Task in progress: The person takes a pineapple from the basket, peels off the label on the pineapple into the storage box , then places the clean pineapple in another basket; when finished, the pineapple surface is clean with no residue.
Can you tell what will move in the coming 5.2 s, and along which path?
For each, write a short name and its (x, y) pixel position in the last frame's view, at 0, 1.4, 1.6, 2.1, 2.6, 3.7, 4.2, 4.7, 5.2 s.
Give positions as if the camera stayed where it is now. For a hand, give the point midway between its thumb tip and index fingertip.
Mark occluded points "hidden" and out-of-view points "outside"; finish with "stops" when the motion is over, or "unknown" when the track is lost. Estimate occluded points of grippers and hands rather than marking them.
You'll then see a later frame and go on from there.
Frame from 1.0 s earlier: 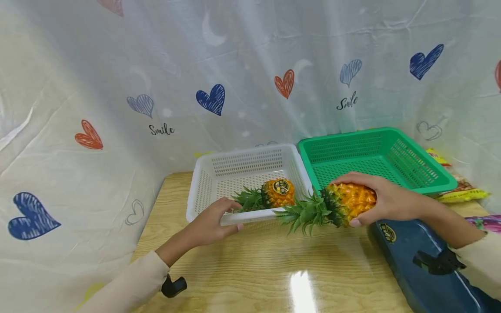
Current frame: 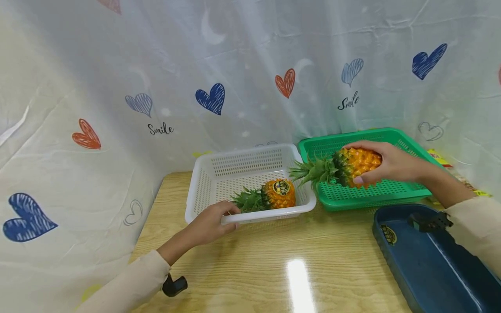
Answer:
small orange pineapple: (350, 166) (355, 151) (356, 150) (359, 147) (356, 150) (355, 156) stops
right hand: (348, 163) (354, 147) (355, 145) (361, 141) (358, 145) (358, 152) (357, 155) stops

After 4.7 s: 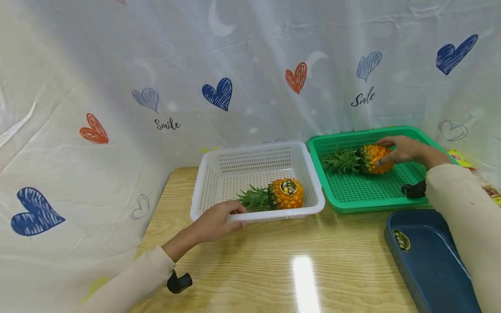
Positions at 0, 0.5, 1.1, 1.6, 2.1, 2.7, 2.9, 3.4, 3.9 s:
right hand: (375, 154) (375, 155) (376, 148) (368, 141) (343, 143) (296, 167) (285, 172) (274, 182) (274, 186)

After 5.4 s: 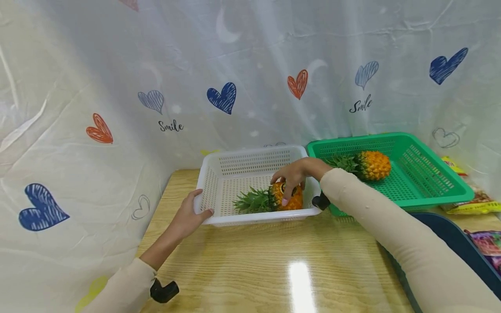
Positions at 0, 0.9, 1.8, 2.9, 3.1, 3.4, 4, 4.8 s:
small orange pineapple: (276, 197) (275, 197) (276, 197) (275, 185) (277, 184) (282, 187) (287, 192) (299, 221)
black and yellow sticker label: (288, 188) (286, 187) (286, 186) (285, 172) (288, 171) (293, 173) (300, 178) (315, 208)
right hand: (273, 193) (273, 193) (272, 192) (273, 180) (275, 178) (279, 180) (284, 184) (297, 214)

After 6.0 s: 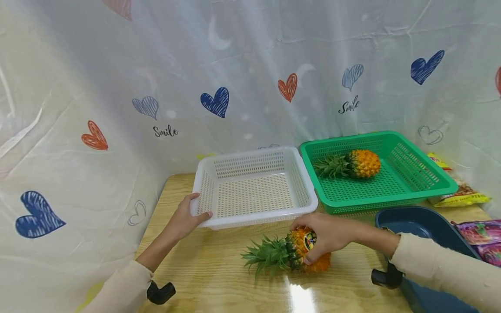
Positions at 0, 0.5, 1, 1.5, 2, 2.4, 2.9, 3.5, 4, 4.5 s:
left hand: (202, 202) (202, 202) (202, 202) (201, 203) (200, 194) (234, 210) (263, 230) (279, 240) (281, 244) (280, 253)

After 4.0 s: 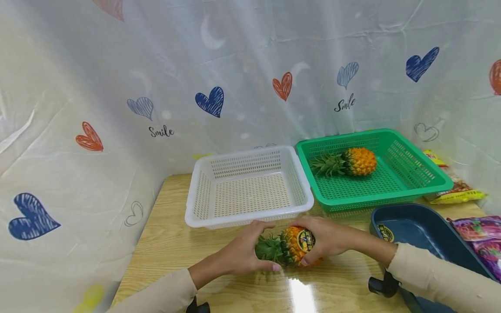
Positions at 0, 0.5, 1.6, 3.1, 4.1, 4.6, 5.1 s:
right hand: (294, 243) (293, 243) (293, 239) (304, 234) (306, 235) stops

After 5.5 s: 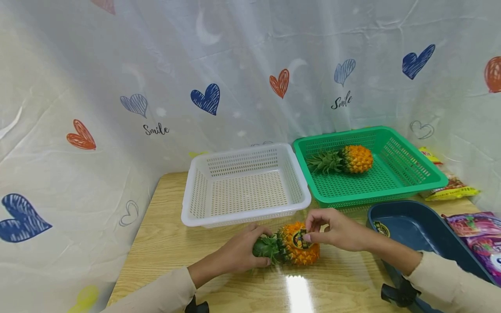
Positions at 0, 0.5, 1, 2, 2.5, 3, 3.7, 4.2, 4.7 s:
black and yellow sticker label: (302, 239) (316, 228) (345, 219) (395, 235) (397, 237) (402, 253) (402, 258) stops
right hand: (306, 237) (319, 225) (345, 215) (394, 230) (396, 231) (401, 246) (399, 249) (392, 232) (370, 224)

